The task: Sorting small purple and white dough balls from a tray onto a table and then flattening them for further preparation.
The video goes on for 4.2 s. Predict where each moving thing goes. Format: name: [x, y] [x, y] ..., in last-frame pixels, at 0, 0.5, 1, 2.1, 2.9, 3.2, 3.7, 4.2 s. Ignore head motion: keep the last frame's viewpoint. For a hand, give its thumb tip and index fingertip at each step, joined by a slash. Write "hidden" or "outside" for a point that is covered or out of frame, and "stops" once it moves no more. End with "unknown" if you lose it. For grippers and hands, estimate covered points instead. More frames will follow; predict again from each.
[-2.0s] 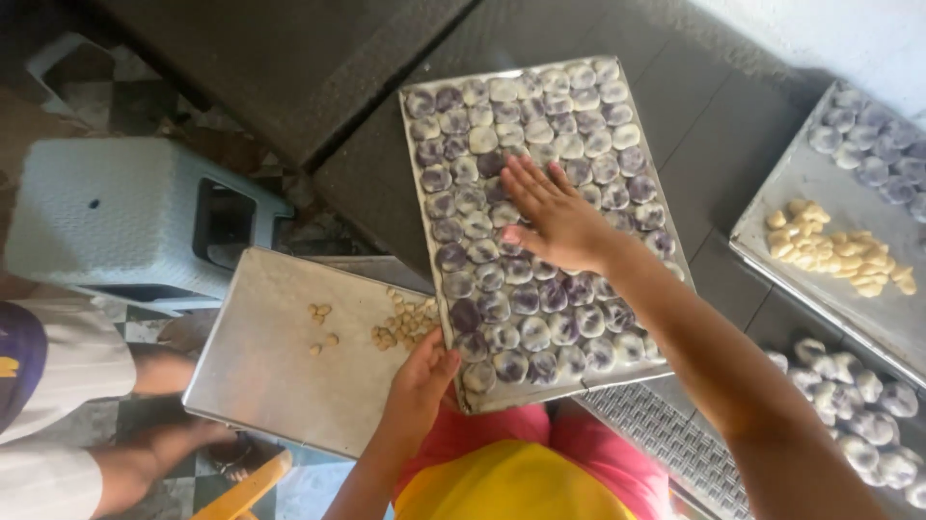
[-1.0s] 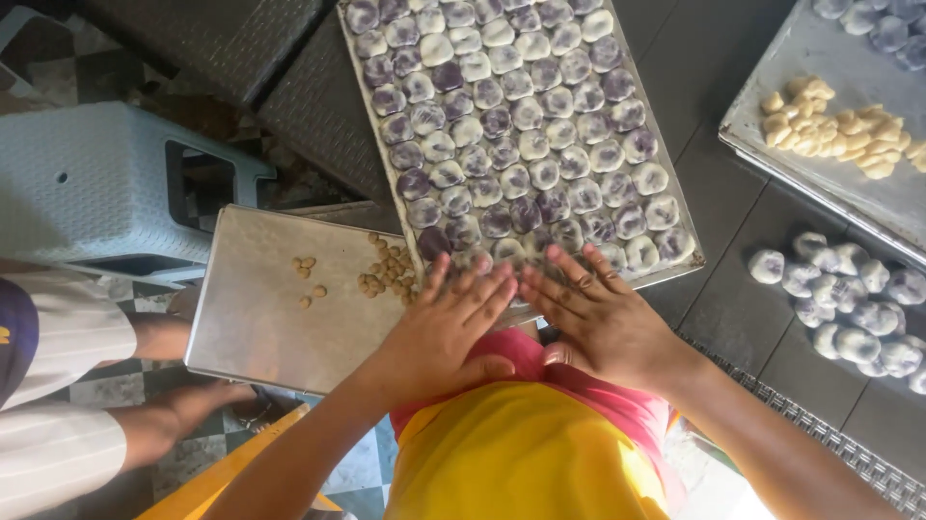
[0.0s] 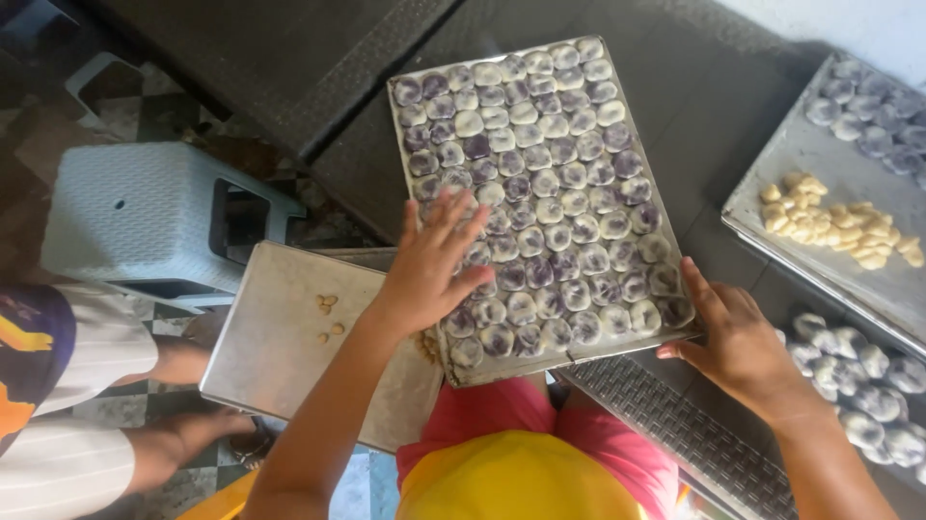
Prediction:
metal tray full of purple and white dough discs: [538, 209] [375, 102] [375, 102] [375, 102] hidden hidden hidden hidden
purple and white dough disc: hidden hidden hidden [923, 460] outside [914, 391] hidden hidden
purple and white dough disc: hidden hidden hidden hidden hidden [920, 319] [885, 174] [907, 169]
purple and white dough disc: hidden hidden hidden [913, 372] [913, 372] [903, 369] outside outside
left hand: [492, 272]/[490, 204] [322, 343]/[302, 298] [423, 314]/[422, 285] [779, 319]/[780, 317] [871, 382]/[886, 362] outside/[925, 303] [885, 178]/[901, 161] [924, 167]/[911, 164]
right hand: [667, 357]/[686, 264] [408, 435]/[381, 382] [795, 415]/[835, 396] outside outside [883, 376]/[908, 376] outside outside

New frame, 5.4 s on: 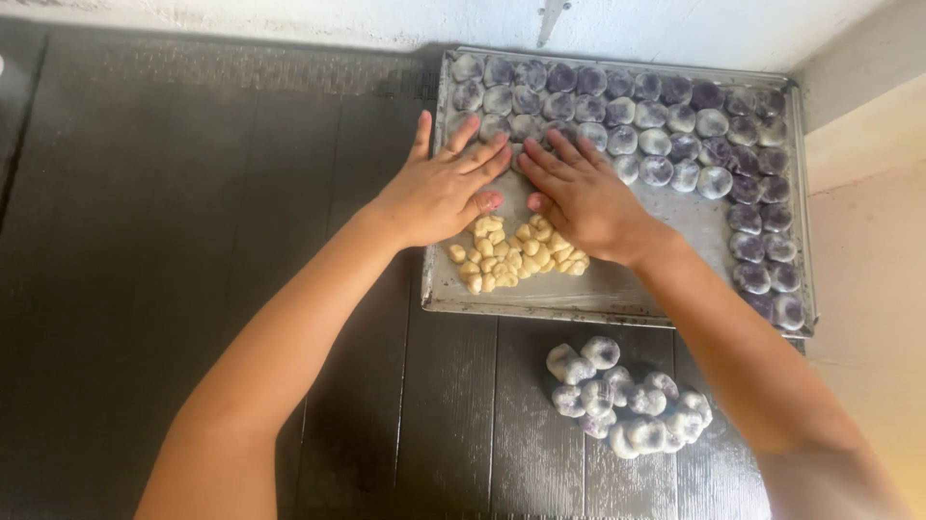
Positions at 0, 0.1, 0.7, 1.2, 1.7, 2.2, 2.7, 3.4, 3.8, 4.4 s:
purple and white dough disc: hidden hidden hidden hidden hidden hidden [597, 298] [461, 163] stops
purple and white dough disc: hidden hidden hidden hidden [690, 406] [688, 436] [734, 447] [738, 441] [743, 435] [717, 405]
left hand: [501, 200]/[511, 150] [510, 192]/[515, 147] [615, 221]/[612, 173] [585, 364]/[595, 366] [616, 363]/[599, 352] [639, 413]/[654, 405] [610, 307]/[620, 293] [467, 156]/[473, 115] [508, 206]/[514, 142] [603, 362]/[596, 344]
right hand: [526, 203]/[518, 157] [523, 202]/[514, 154] [605, 219]/[608, 169] [726, 358]/[699, 326] [682, 421]/[690, 389] [686, 454]/[690, 427] [739, 454]/[732, 421] [741, 454]/[750, 425] [736, 453]/[747, 421] [687, 418]/[694, 385]

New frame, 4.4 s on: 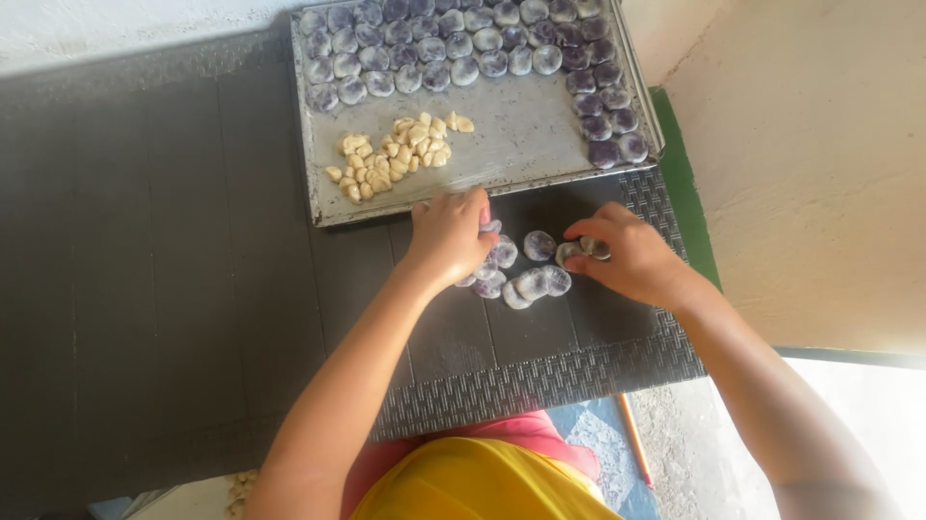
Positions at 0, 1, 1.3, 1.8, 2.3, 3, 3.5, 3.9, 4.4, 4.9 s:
purple and white dough disc: [595, 248] [568, 62] [570, 58] [559, 101] stops
purple and white dough disc: [569, 256] [549, 83] [550, 85] hidden hidden [551, 85] stops
purple and white dough disc: hidden [514, 70] [512, 67] [532, 107] [530, 110] stops
purple and white dough disc: hidden hidden hidden hidden hidden hidden [552, 283] [550, 302] [587, 153] [566, 135]
purple and white dough disc: hidden hidden hidden hidden hidden hidden hidden [568, 292] [613, 140] [593, 108]
left hand: [493, 241]/[480, 225] [525, 78]/[526, 74] [524, 78]/[519, 73] [537, 117]/[532, 95] [551, 130]/[544, 91] [512, 243]/[506, 234] [514, 247]/[520, 237] [507, 240]/[513, 223] [480, 278]/[479, 270] [478, 289]/[483, 273]
right hand: [569, 265]/[571, 236] [547, 88]/[542, 72] [548, 89]/[552, 62] [555, 108]/[551, 82] [551, 135]/[541, 89] [569, 260]/[547, 253] [555, 283]/[538, 258] [556, 314]/[547, 291] [586, 155]/[586, 139] [566, 127]/[572, 109]

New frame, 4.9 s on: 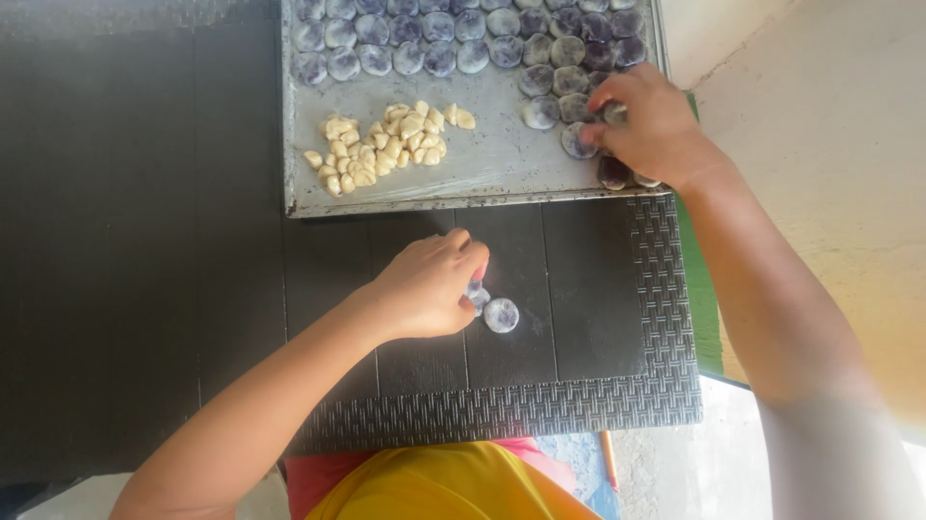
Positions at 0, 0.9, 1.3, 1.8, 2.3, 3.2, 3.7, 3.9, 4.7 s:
purple and white dough disc: [615, 113] [584, 172] stops
purple and white dough disc: hidden [492, 218] [551, 142] stops
purple and white dough disc: [501, 315] [501, 315] [501, 315] [503, 316] [548, 190] [555, 175] stops
purple and white dough disc: hidden [421, 318] [421, 318] [421, 318] [421, 318] [400, 290] [400, 293] [360, 250] [386, 149]
purple and white dough disc: [476, 299] [476, 299] [476, 299] [476, 299] [476, 299] [476, 299] [476, 296] [470, 307] [507, 82]
purple and white dough disc: hidden [443, 284] [443, 284] [443, 284] [443, 284] [443, 284] [434, 284] [386, 249] [476, 85]
purple and white dough disc: hidden [453, 259] [453, 259] [453, 259] [453, 259] [445, 255] [498, 299] [493, 310] [528, 59]
left hand: [463, 301]/[469, 284] [494, 215]/[491, 202] [550, 134]/[555, 127] [572, 180]/[572, 131] [397, 278]/[391, 236] [426, 285]/[409, 278] [446, 298]/[444, 275] [391, 261]/[387, 224] [481, 74]/[468, 73]
right hand: [582, 132]/[592, 111] [596, 176]/[593, 168] [591, 319]/[583, 297] [520, 323]/[511, 297] [549, 204]/[552, 163] [447, 257]/[449, 234] [475, 309]/[483, 275] [471, 325]/[475, 298] [507, 80]/[512, 64]

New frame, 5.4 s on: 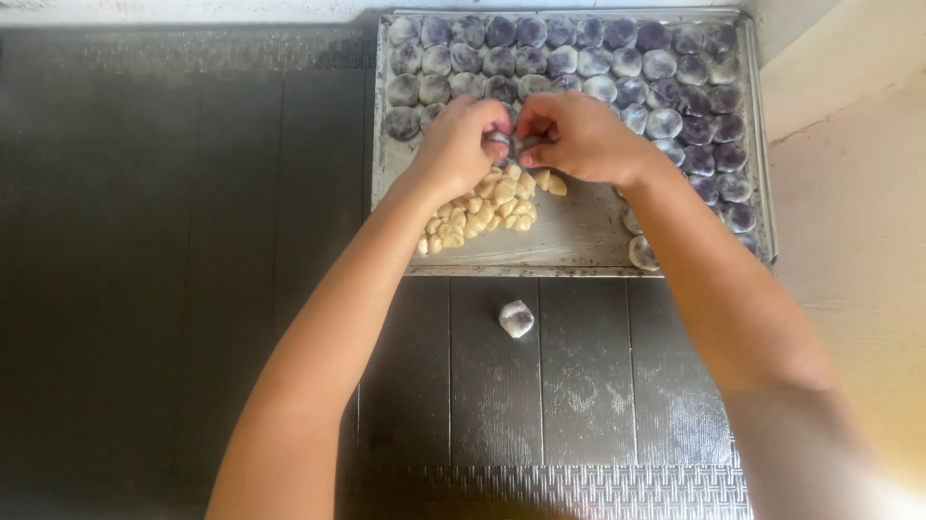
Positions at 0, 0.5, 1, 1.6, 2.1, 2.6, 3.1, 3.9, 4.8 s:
pile of small cream dough pieces: [485, 209] [485, 209] [506, 205] [482, 227] [479, 225] [367, 385] stops
purple and white dough disc: [517, 319] [517, 319] [517, 319] [517, 319] [517, 319] [517, 316] [517, 314] [455, 154] [459, 155]
left hand: [504, 144]/[506, 139] [495, 146]/[499, 151] [506, 170]/[482, 176] [500, 215]/[497, 174] [453, 271]/[465, 199] [323, 407]/[337, 356] [418, 244]/[424, 214] [163, 457]/[144, 451] [170, 450]/[156, 444]
right hand: [520, 158]/[524, 143] [546, 145]/[519, 155] [533, 176]/[539, 161] [522, 218]/[517, 195] [487, 273]/[489, 183] [348, 432]/[350, 348] [508, 334]/[506, 298] [450, 156]/[456, 132] [487, 160]/[546, 101]

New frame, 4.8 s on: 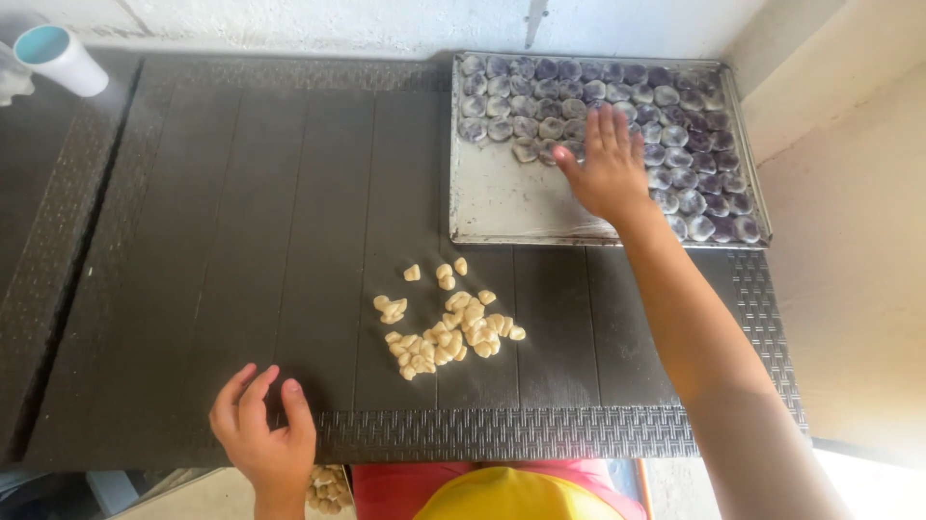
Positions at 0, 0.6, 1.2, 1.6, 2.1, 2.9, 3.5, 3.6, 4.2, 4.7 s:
left hand: [284, 379]/[274, 372] [288, 379]/[279, 371] [296, 379]/[289, 373] [294, 376]/[284, 372] [301, 375]/[292, 373] [302, 375]/[295, 375] [307, 378]/[302, 377] stops
right hand: [556, 146]/[594, 110] [524, 193]/[542, 138] [550, 121]/[572, 84] [569, 75]/[590, 40] [645, 89]/[670, 68] [598, 106]/[625, 77] [484, 90]/[511, 50] [483, 93]/[508, 56] [459, 138]/[486, 90] [448, 98]/[472, 60]

